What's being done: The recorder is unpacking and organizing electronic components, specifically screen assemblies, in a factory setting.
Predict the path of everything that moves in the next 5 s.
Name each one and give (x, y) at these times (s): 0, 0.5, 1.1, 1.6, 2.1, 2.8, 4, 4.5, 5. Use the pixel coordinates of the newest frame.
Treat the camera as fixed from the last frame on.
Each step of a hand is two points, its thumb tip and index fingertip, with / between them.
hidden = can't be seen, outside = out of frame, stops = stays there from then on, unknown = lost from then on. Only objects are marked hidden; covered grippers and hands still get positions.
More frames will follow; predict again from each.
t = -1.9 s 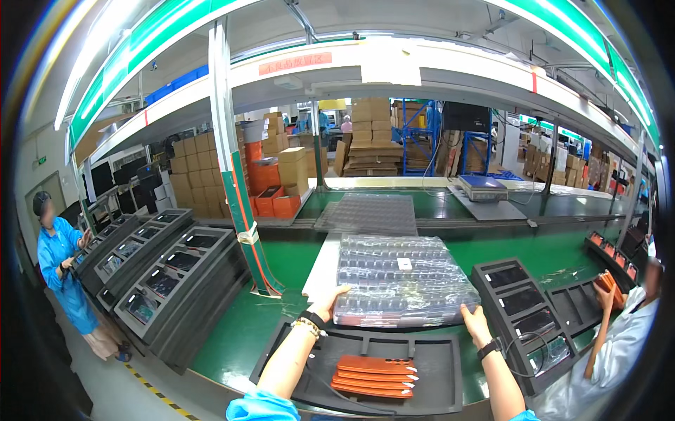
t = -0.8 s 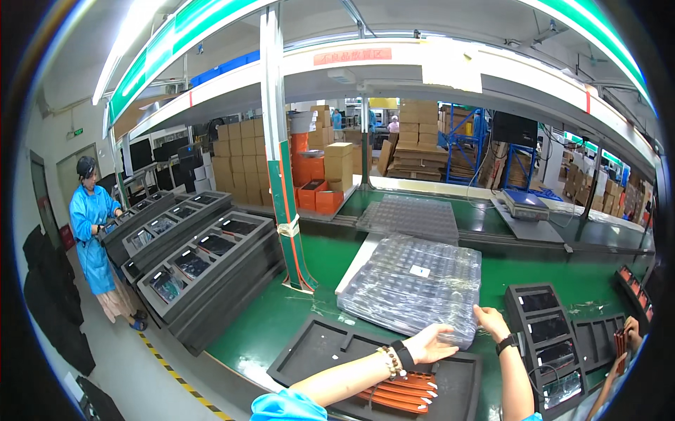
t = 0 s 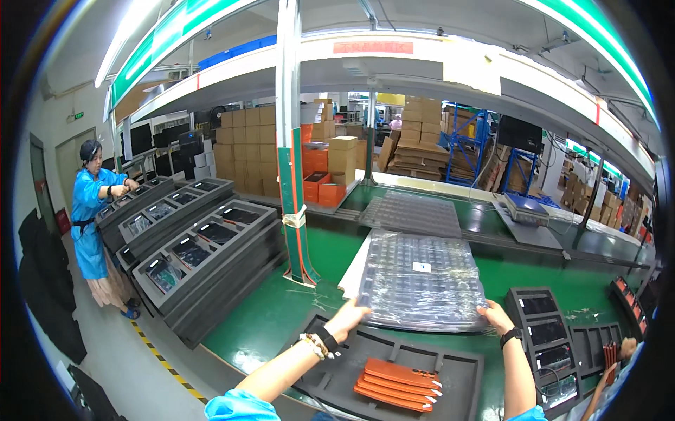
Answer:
stack of clear plastic component trays: (422, 282) (413, 278) (394, 283) (394, 283) (394, 283) (416, 286) (397, 277) (381, 273) (464, 286)
clear plastic tray lid: (422, 276) (414, 272) (395, 280) (395, 280) (395, 280) (416, 280) (397, 271) (381, 267) (465, 282)
clear plastic wrap with white label: (422, 279) (416, 274) (400, 285) (400, 285) (400, 285) (415, 281) (397, 273) (381, 269) (464, 284)
left hand: (372, 310)/(368, 300) (387, 321)/(379, 300) (396, 316)/(390, 296) (397, 316)/(392, 297) (398, 318)/(392, 299) (345, 299)/(341, 292) (320, 277)/(325, 287) (305, 276)/(310, 281) (435, 327)/(448, 327)
right hand: (478, 308)/(481, 302) (479, 262)/(485, 260) (375, 255)/(372, 254) (355, 263)/(346, 263) (356, 273)/(352, 270) (486, 288)/(486, 294) (483, 284)/(473, 291) (470, 295)/(468, 292) (473, 291)/(473, 289)

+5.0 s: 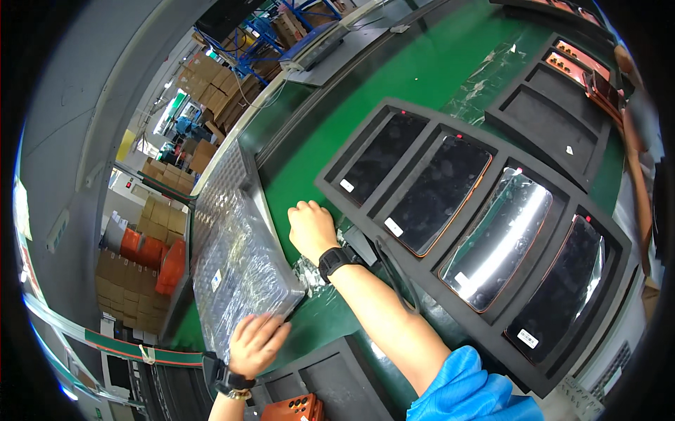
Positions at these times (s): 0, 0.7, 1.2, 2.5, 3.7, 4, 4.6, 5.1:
stack of clear plastic component trays: (243, 276) (241, 274) (241, 272) (239, 272) (222, 291) (219, 292) (224, 296) (224, 298)
clear plastic tray lid: (235, 276) (235, 274) (235, 272) (233, 272) (217, 290) (214, 291) (219, 293) (218, 294)
clear plastic wrap with white label: (236, 279) (236, 278) (236, 276) (234, 277) (218, 294) stops
left hand: (274, 338)/(285, 326) (292, 328)/(297, 312) (292, 336)/(296, 313) (288, 323)/(294, 317) (275, 344)/(287, 330) (272, 349)/(282, 331) (221, 349)/(205, 342) (216, 340)/(224, 336)
right hand: (298, 224)/(297, 220) (298, 224)/(298, 221) (298, 223)/(297, 221) (297, 223)/(297, 221) (295, 239)/(292, 234) (302, 236)/(293, 231) (320, 224)/(323, 213) (273, 236)/(281, 236)

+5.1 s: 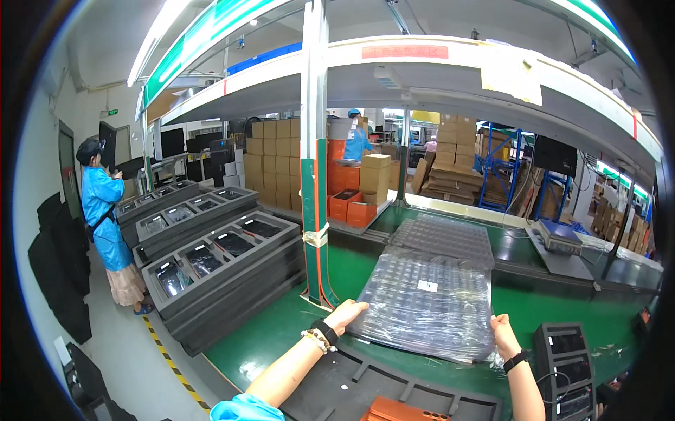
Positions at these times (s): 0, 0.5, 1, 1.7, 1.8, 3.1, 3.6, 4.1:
stack of clear plastic component trays: (426, 303) (444, 311) (428, 309) (417, 311) (418, 310) (426, 308) (429, 309) (435, 308)
clear plastic tray lid: (427, 297) (446, 305) (430, 305) (416, 307) (417, 306) (423, 303) (430, 304) (432, 303)
clear plastic wrap with white label: (427, 299) (446, 307) (430, 310) (418, 313) (418, 313) (424, 307) (429, 308) (431, 307)
left hand: (368, 305)/(364, 307) (401, 340)/(402, 331) (418, 335)/(390, 320) (421, 336)/(391, 314) (421, 336)/(390, 315) (424, 336)/(396, 319) (416, 337)/(388, 319) (422, 338)/(395, 322)
right hand: (491, 318)/(493, 322) (518, 311)/(522, 314) (403, 288)/(407, 282) (394, 298)/(399, 292) (395, 300)/(399, 294) (403, 275)/(404, 274) (438, 300)/(441, 307) (392, 293)/(394, 288)

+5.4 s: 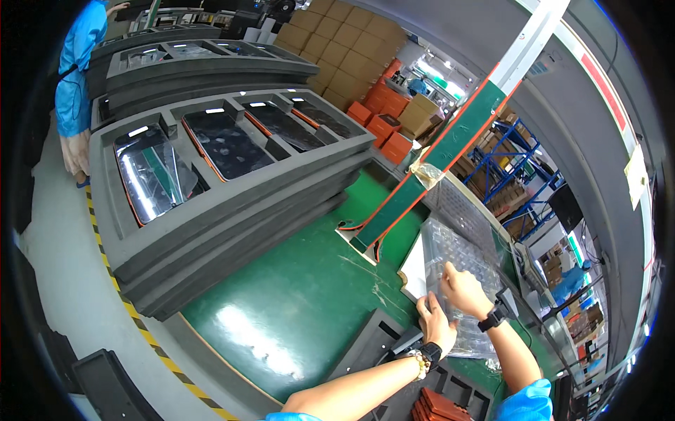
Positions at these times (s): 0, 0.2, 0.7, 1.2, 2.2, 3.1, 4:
stack of clear plastic component trays: (462, 289) (463, 290) (456, 288) (465, 295) (462, 310) stops
clear plastic tray lid: (467, 286) (468, 287) (462, 284) (474, 291) (489, 294) (526, 288) (518, 240)
clear plastic wrap with white label: (466, 293) (467, 293) (460, 288) (474, 294) (490, 292) (528, 283) (518, 240)
small cutting blade: hidden (453, 251) hidden hidden (538, 316) (543, 338) hidden
left hand: (456, 320)/(429, 292) (457, 320)/(432, 293) (455, 322)/(431, 296) (441, 319)/(428, 295) (463, 299)/(448, 270) (470, 319)/(457, 264) (463, 338)/(456, 301)
right hand: (445, 280)/(448, 274) (448, 261)/(451, 258) (436, 224)/(439, 223) (507, 291)/(505, 297) (528, 318)/(533, 322) (538, 344)/(541, 349) (545, 273)/(550, 275)

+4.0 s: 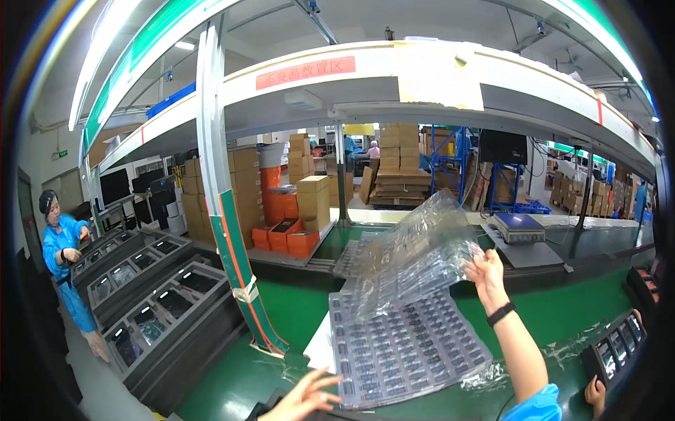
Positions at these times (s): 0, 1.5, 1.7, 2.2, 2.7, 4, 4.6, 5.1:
clear plastic tray lid: (417, 258) (446, 339) (446, 340) (441, 353) (431, 360) (427, 360) (410, 366) (411, 368)
clear plastic wrap with white label: (417, 258) (443, 345) (443, 346) (438, 350) (431, 357) (425, 358) (406, 360) (408, 361)
small cutting blade: hidden (536, 388) (534, 388) (532, 389) (521, 393) hidden (495, 382) hidden
left hand: (326, 397)/(326, 366) (360, 393)/(354, 380) (359, 393)/(353, 381) (356, 392)/(350, 379) (353, 389)/(348, 376) (360, 392)/(351, 376) (315, 365)/(307, 348) outside/(465, 407)
right hand: (477, 260)/(487, 256) (513, 406)/(529, 396) (515, 407)/(528, 397) (516, 406)/(526, 397) (506, 399)/(516, 402) (492, 401)/(495, 404) (482, 387)/(489, 389) (477, 399)/(486, 398)

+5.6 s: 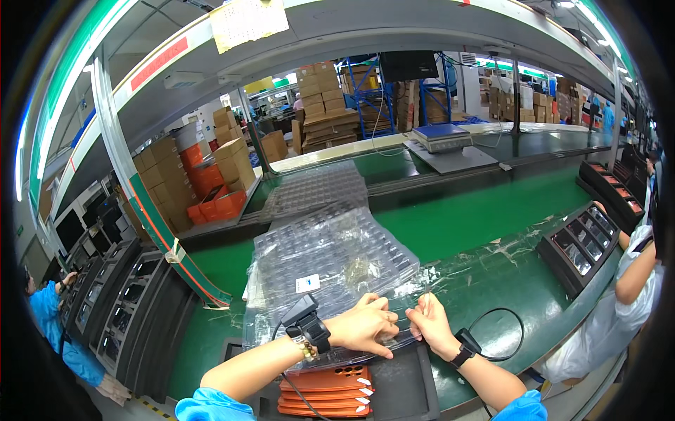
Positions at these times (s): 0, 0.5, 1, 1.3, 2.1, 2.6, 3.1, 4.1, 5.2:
clear plastic tray lid: (329, 295) (335, 290) (345, 320) (344, 305) (340, 308) (334, 311) (341, 312) (347, 320) (362, 325)
clear plastic wrap with white label: (314, 286) (313, 285) (313, 296) (317, 291) (301, 298) (285, 299) (289, 305) (287, 293) (284, 311)
small cutting blade: hidden hidden hidden hidden (444, 301) (436, 282) (429, 264) (460, 265) (473, 250)
left hand: (390, 358)/(386, 337) (363, 349)/(374, 347) (273, 275)/(267, 272) (267, 268)/(260, 272) (283, 270)/(277, 250) (362, 250)/(344, 221) (382, 237)/(374, 239) (324, 215)/(317, 221) (283, 225)/(277, 219)
right hand: (409, 311)/(423, 307) (415, 309)/(428, 300) (445, 288)/(458, 283) (454, 285)/(468, 279) (436, 320)/(451, 312) (413, 278)/(426, 280) (404, 283)/(416, 280) (432, 279)/(447, 278) (449, 266)/(463, 263)

